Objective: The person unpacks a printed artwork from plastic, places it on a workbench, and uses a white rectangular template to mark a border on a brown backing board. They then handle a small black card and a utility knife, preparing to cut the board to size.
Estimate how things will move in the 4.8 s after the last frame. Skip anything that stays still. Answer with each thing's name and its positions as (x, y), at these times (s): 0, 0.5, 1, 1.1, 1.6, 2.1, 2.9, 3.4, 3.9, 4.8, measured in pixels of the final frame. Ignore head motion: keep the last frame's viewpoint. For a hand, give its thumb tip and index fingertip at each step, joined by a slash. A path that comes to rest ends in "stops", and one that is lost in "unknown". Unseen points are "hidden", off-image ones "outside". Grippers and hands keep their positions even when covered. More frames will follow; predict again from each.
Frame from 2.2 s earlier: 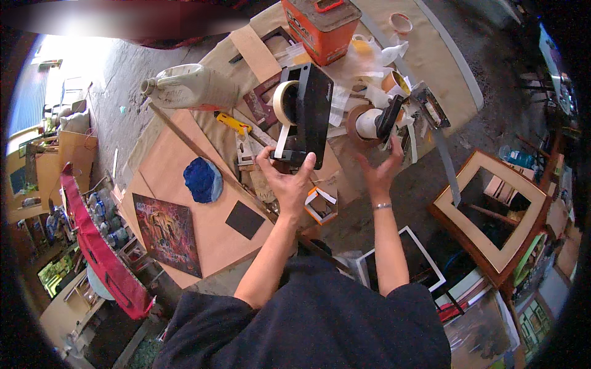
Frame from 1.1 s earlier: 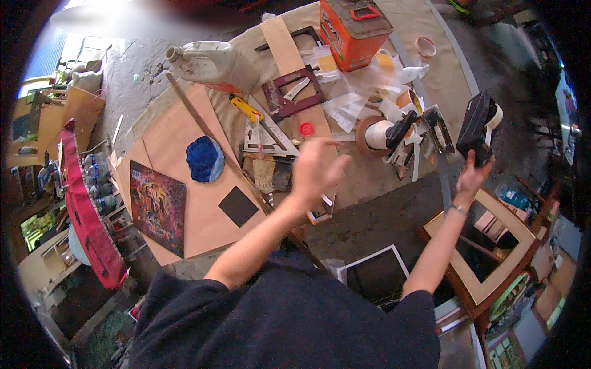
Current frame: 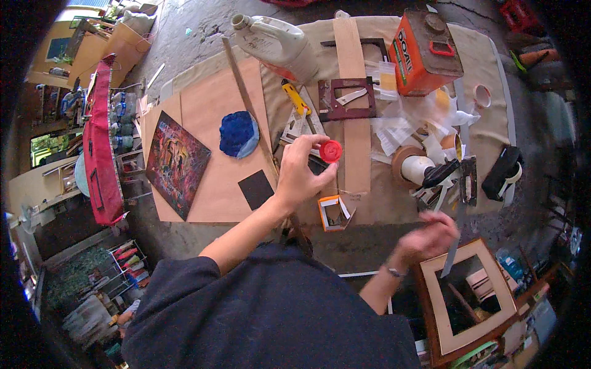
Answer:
red jug cap: (331, 150) (271, 169) (247, 61) (244, 35) (240, 18) (234, 19) (229, 20) (244, 15) (234, 22) (235, 21)
left hand: (331, 164)/(323, 140) (293, 182)/(281, 153) (255, 197)/(239, 174) (260, 207)/(244, 180) (262, 213)/(248, 183) stops
right hand: (446, 224)/(441, 212) (292, 179)/(305, 152) (266, 74)/(282, 47) (259, 46)/(274, 23) (253, 22)/(259, 4) (259, 19)/(245, 5) (259, 16)/(241, 6) (261, 13)/outside (265, 18)/(251, 7) (249, 20)/(266, 6)

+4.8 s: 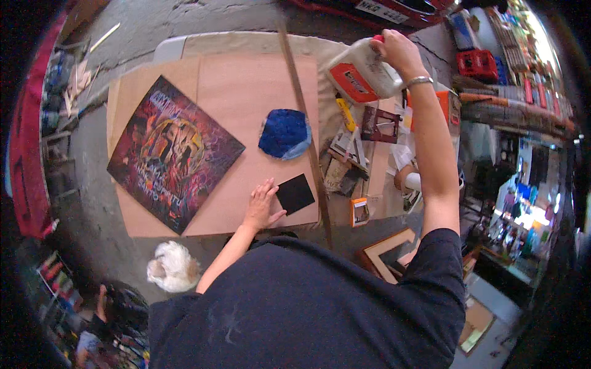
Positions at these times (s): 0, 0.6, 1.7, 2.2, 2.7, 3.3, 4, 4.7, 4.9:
light plywood strip: (380, 153) (374, 141) (400, 134) (406, 139) (410, 146) (424, 176) (425, 203) (240, 143) (240, 143)
square artwork print with white back: (174, 151) (174, 151) (174, 151) (174, 151) (174, 151) (174, 151) (174, 153) (135, 144) (149, 141)
left hand: (284, 212)/(277, 187) (277, 210)/(271, 184) (190, 246)/(177, 250) (194, 251)/(189, 254) (223, 245)/(221, 246) (206, 241)/(206, 241) (149, 189)/(147, 194) (90, 178)/(101, 170) (94, 161)/(99, 156)
right hand: (374, 41)/(387, 38) (367, 164)/(384, 164) (397, 164)/(399, 158) (397, 172)/(399, 164) (405, 176)/(409, 163) (422, 196)/(424, 186) (421, 244)/(428, 232) (264, 190)/(267, 184) (272, 169)/(277, 165)

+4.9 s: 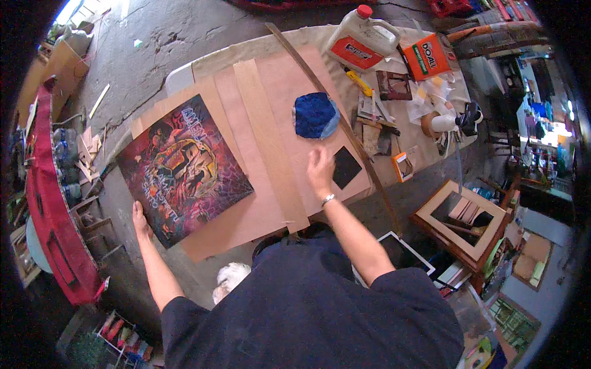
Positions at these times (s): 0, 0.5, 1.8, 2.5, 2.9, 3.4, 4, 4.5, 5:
square artwork print with white back: (184, 170) (186, 167) (186, 167) (186, 167) (186, 167) (179, 167) (179, 171) (146, 198) (146, 261)
yellow utility knife: (360, 82) (350, 78) (323, 99) (391, 179) (412, 190) (378, 199) (334, 215) (353, 201) (231, 137)
small black square card: (345, 167) (345, 167) (340, 167) (370, 168) (407, 158) stops
square plywood sheet: (187, 134) (187, 134) (187, 134) (187, 134) (187, 134) (187, 134) (187, 134) (187, 134) (183, 147)
left hand: (133, 204)/(137, 200) (232, 209)/(222, 204) (336, 182)/(318, 160) (351, 173)/(345, 172) (321, 179)/(318, 180) (196, 217)/(188, 221) (185, 216)/(192, 215) (133, 262)/(136, 248) (150, 316)/(150, 302)
right hand: (311, 152)/(314, 147) (351, 84)/(355, 77) (322, 101)/(324, 96) (381, 170)/(382, 174) (412, 179)/(410, 181) (370, 200)/(373, 193) (323, 215)/(329, 212) (341, 195)/(347, 195) (223, 148)/(243, 137)

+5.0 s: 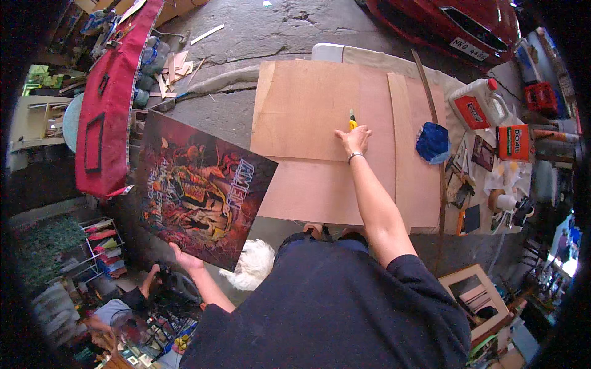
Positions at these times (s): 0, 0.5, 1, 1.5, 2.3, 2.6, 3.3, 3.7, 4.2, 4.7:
square artwork print with white back: (203, 189) (228, 173) (314, 159) (345, 162) (344, 144) (339, 145) (341, 146) (361, 144) stops
yellow utility knife: (353, 125) (355, 127) (410, 190) (435, 194) (439, 238) (436, 249) (423, 269) (392, 259) stops
long brown straightedge: (441, 166) (441, 166) (441, 166) (441, 166) (441, 166) (439, 168) (439, 161) (401, 159) stops
square plywood sheet: (307, 109) (293, 101) stops
left hand: (170, 241)/(177, 228) (174, 214)/(185, 203) (246, 152)/(260, 147) (251, 158)/(253, 149) (288, 146)/(291, 145) (284, 148)/(286, 147) (291, 151)/(282, 149) (361, 155)/(358, 137) (399, 155)/(403, 116) (399, 156)/(400, 113)
right hand: (338, 131)/(358, 132) (347, 130)/(360, 130) (403, 184)/(418, 184) (452, 168)/(433, 163) (436, 232)/(444, 228) (431, 247)/(439, 242) (419, 261)/(422, 261) (389, 252)/(393, 252) (389, 244)/(394, 246) (388, 247)/(394, 247)

